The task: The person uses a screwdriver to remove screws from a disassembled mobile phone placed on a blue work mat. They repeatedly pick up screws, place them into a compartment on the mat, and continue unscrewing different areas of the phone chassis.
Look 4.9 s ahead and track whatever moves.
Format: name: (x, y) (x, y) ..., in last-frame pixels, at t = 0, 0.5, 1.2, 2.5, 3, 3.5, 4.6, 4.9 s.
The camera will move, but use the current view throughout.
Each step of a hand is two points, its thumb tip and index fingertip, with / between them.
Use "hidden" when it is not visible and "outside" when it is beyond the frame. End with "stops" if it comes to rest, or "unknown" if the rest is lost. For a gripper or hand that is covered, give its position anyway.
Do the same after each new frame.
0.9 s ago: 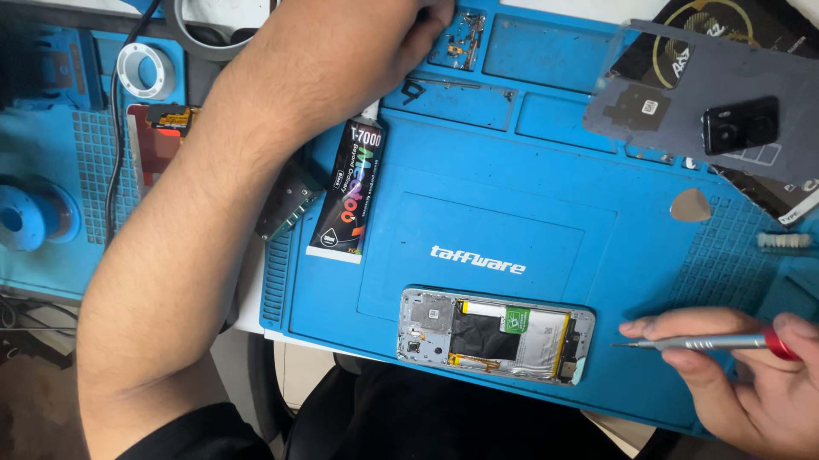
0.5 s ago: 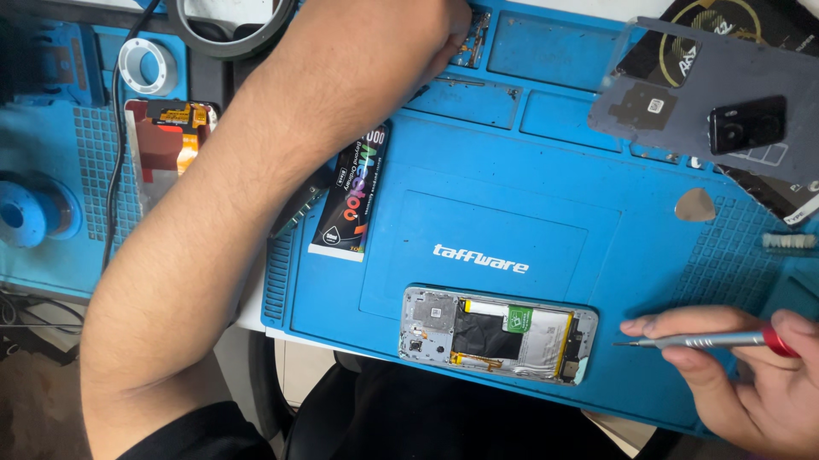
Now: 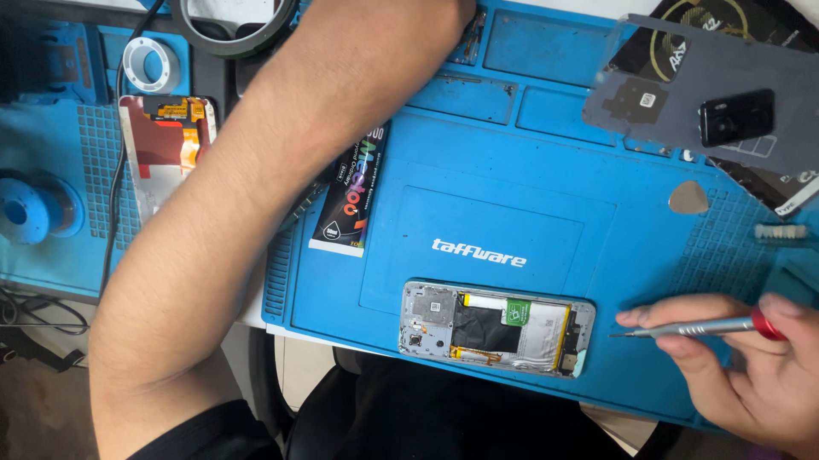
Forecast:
silver precision screwdriver with red cap: (710, 327) (711, 320) outside (774, 236) (742, 227) (740, 229) (748, 214) (744, 213)
left hand: (443, 13)/(446, 8) (430, 17)/(416, 18) (633, 255)/(629, 274) unknown
right hand: (672, 340)/(702, 296) (672, 327)/(680, 303) (807, 291)/(798, 254) (695, 253)/(743, 199) (659, 259)/(666, 263) (664, 268)/(691, 239) (685, 255)/(744, 170) (686, 251)/(742, 170)

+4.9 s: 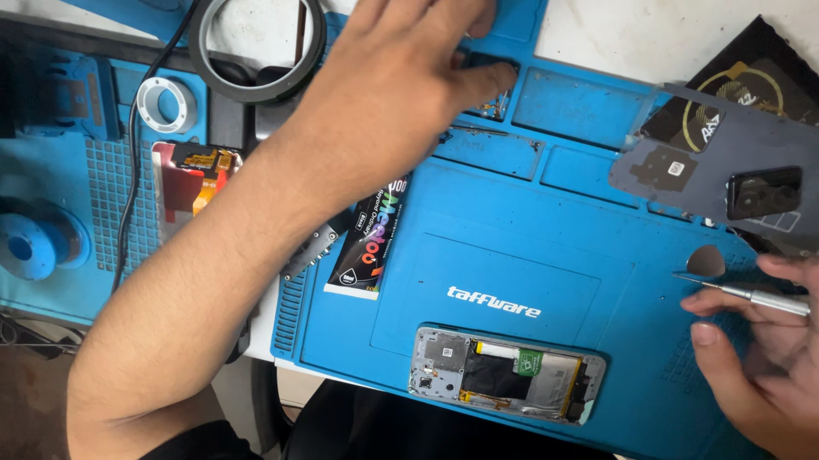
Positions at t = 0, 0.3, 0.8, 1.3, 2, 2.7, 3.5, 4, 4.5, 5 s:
silver precision screwdriver with red cap: (761, 298) (762, 301) (766, 295) (773, 296) (782, 311) (763, 318) (758, 316) (775, 319) (770, 319) (790, 367)
left hand: (469, 101)/(490, 80) (466, 104)/(483, 86) (470, 119)/(474, 107) (455, 113)/(482, 97) (433, 95)/(477, 71) (475, 98)/(479, 79) (469, 96)/(465, 88) (469, 108)/(464, 94) (478, 88)/(474, 70) (573, 310)/(575, 318)
right hand: (699, 326)/(763, 254) (705, 326)/(762, 258) (755, 304)/(760, 286) (761, 307)/(759, 293) (779, 326)/(765, 311) (715, 314)/(686, 310) (757, 327)/(748, 316) (765, 332)/(769, 315) (763, 337)/(764, 316) (767, 379)/(748, 342)

